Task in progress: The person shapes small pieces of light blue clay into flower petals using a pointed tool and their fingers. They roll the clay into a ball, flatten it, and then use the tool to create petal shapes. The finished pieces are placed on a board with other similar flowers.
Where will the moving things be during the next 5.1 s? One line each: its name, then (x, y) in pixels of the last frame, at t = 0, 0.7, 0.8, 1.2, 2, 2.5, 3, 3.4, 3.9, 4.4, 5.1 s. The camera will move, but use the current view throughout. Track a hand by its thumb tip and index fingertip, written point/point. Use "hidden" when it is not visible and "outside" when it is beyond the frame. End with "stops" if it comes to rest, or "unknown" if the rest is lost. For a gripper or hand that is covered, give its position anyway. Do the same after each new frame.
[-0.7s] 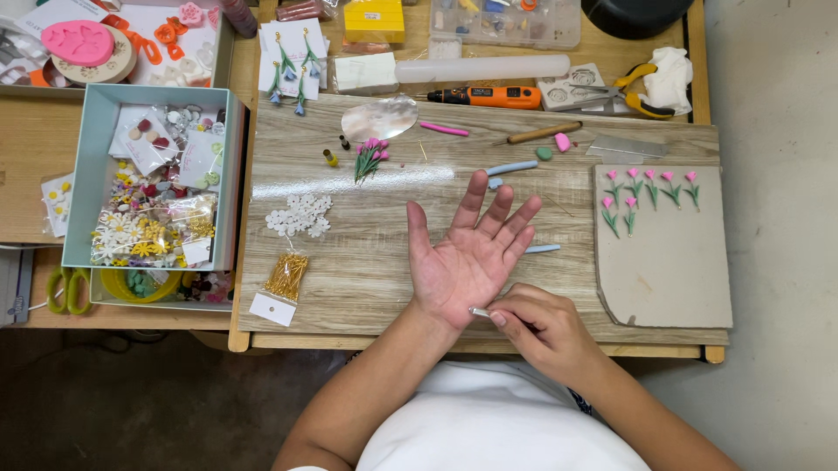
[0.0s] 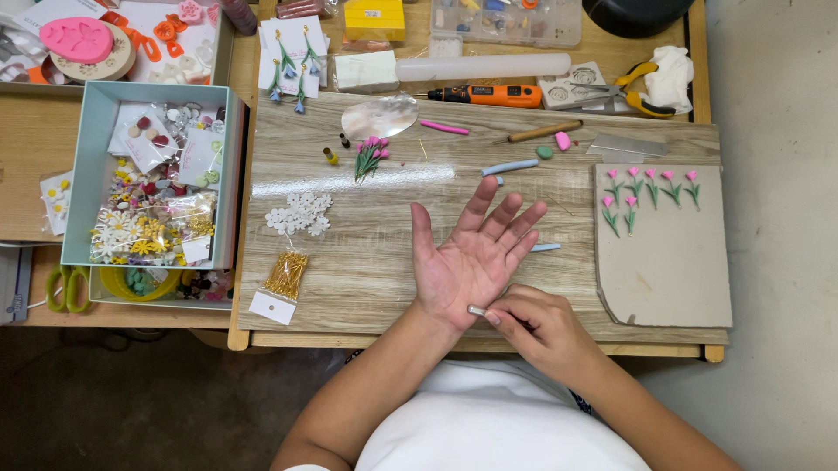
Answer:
left hand: (417, 203)/(493, 182) (411, 203)/(484, 178) (413, 203)/(487, 180) (414, 202)/(487, 178) (404, 205)/(475, 173) (415, 197)/(480, 172) (413, 198)/(479, 171) (418, 195)/(482, 172) (422, 196)/(498, 177) (410, 200)/(482, 168) (409, 200)/(485, 169)

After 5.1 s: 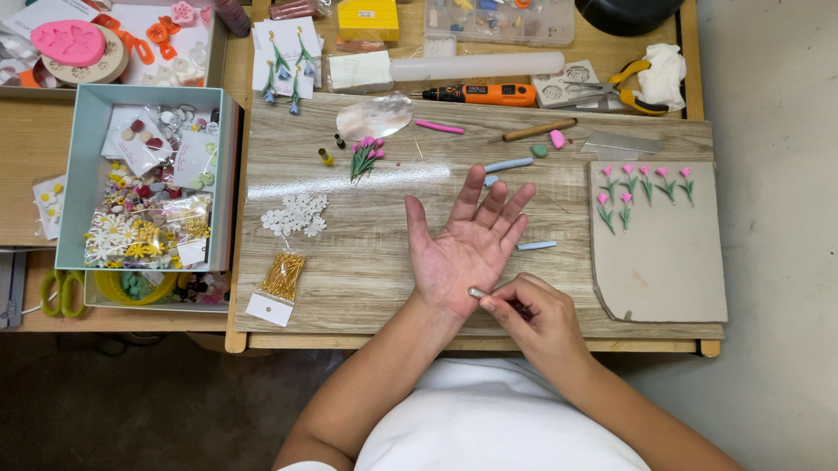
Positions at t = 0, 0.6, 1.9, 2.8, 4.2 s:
silver craft knife: (481, 296) (522, 323) (499, 306) (471, 220) (556, 309)
small light blue clay petal: (470, 292) (473, 302) hidden hidden (460, 222)
left hand: (404, 199)/(479, 168) (409, 200)/(481, 170) (397, 204)/(467, 180) (344, 221)/(404, 195) (408, 241)/(456, 280)
right hand: (486, 301)/(490, 304) (486, 317)/(487, 296) (474, 296)/(473, 289) (460, 229)/(461, 218) (532, 284)/(542, 291)

